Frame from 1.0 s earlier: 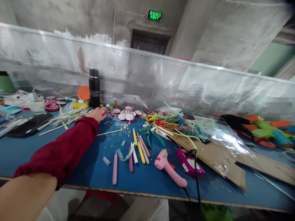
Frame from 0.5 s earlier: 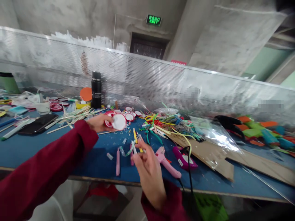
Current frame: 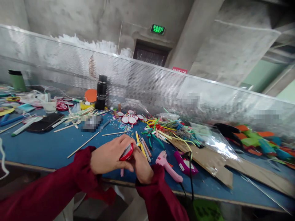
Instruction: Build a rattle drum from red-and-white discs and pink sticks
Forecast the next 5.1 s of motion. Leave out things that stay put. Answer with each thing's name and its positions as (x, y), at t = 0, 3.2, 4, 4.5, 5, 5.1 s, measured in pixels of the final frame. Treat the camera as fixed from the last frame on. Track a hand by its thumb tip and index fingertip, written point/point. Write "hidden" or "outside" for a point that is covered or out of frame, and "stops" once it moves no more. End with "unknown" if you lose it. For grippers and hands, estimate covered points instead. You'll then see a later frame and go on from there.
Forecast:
red-rimmed white disc: (127, 152) (111, 135) stops
red-rimmed white disc: (128, 154) (112, 140) stops
left hand: (134, 168)/(137, 148) (114, 147)/(117, 134) stops

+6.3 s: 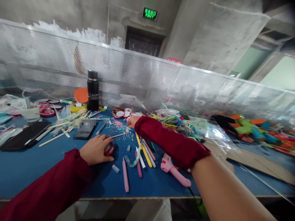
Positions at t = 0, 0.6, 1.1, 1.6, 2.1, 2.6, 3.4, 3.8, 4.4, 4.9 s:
teal braided band: (133, 163) (133, 163) (133, 163) (133, 163) (133, 163) (133, 163) (133, 163) (127, 146) hidden hidden
left hand: (114, 158)/(114, 141) (113, 156)/(114, 143) (115, 143)/(114, 132) (104, 127)/(105, 126) (112, 154)/(113, 140) (110, 154)/(112, 142) (109, 154)/(112, 143) (109, 155)/(112, 142) (110, 154)/(113, 140) (115, 170)/(115, 161)

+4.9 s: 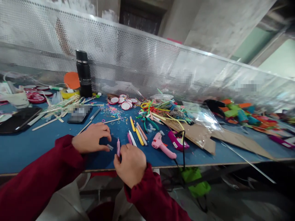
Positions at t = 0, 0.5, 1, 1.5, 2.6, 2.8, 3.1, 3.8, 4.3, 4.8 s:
red-rimmed white disc: (101, 130) (101, 129) (100, 128) (100, 129) (108, 116) (98, 111) (107, 137) (115, 135) stops
red-rimmed white disc: hidden hidden hidden (103, 132) (109, 119) stops
red-rimmed white disc: hidden hidden hidden (105, 132) (111, 119) stops
long wooden stick: (85, 128) (85, 128) (85, 128) (85, 128) (85, 128) (85, 128) (85, 128) (83, 131) (53, 126) hidden
light pink marker: (118, 149) (124, 145) (136, 139) (130, 136) stops
clear marker cap: (110, 147) (114, 143) (130, 137) stops
left hand: (110, 148)/(110, 141) (115, 142)/(113, 142) (131, 135)/(131, 133) (100, 130)/(99, 124) (108, 115)/(110, 113) (103, 113)/(106, 110) (107, 138)/(114, 136) (78, 137)/(76, 137) (49, 128)/(47, 132) (77, 125)/(76, 118)
right hand: (118, 154)/(122, 152) (124, 150)/(127, 149) (138, 143)/(141, 143) (134, 123)/(137, 124) (120, 150)/(123, 151) (125, 145)/(126, 148) (121, 144)/(119, 136) (120, 143)/(117, 142) stops

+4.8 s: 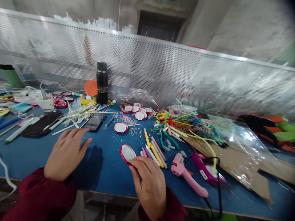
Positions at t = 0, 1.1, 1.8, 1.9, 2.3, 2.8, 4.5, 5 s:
red-rimmed white disc: (128, 154) (129, 154) (114, 155) (113, 155) (113, 154) (108, 159) (126, 171) (127, 172)
left hand: (90, 137)/(90, 128) (109, 136)/(102, 119) (114, 146)/(123, 145) (114, 146)/(123, 145) (108, 143)/(122, 144) (96, 144)/(114, 142) unknown
right hand: (133, 165)/(130, 164) (134, 165)/(130, 164) (141, 135)/(141, 135) (141, 135)/(141, 134) (113, 151)/(117, 132) (101, 172)/(102, 146) (123, 171)/(121, 158) (126, 167)/(122, 162)

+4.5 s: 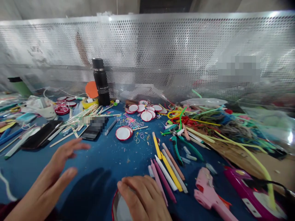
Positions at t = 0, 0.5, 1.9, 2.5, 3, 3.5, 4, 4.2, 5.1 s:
red-rimmed white disc: (124, 207) (125, 207) hidden (134, 208) outside (133, 206) stops
red-rimmed white disc: (124, 133) (124, 133) (124, 133) (124, 133) (123, 137) (85, 157) stops
red-rimmed white disc: (126, 135) (126, 135) (126, 135) (126, 135) (126, 139) (111, 145) (94, 153) stops
right hand: (119, 207)/(118, 183) (124, 196)/(119, 189) unknown

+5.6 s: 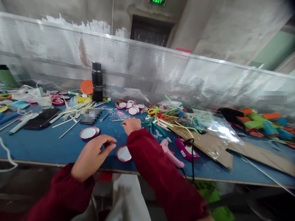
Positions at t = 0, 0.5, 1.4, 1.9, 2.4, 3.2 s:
red-rimmed white disc: (124, 153) (123, 156) (119, 140) (116, 146) (114, 144) (110, 142)
left hand: (115, 145)/(116, 143) (122, 148)/(120, 145) (118, 134)/(119, 135) (117, 139)/(117, 141) (116, 137)/(116, 136) (112, 133)/(112, 133)
right hand: (124, 124)/(123, 125) (125, 121)/(124, 122) (121, 132)/(120, 132) (120, 132)/(119, 132) (117, 134)/(117, 135) (131, 128)/(132, 130)

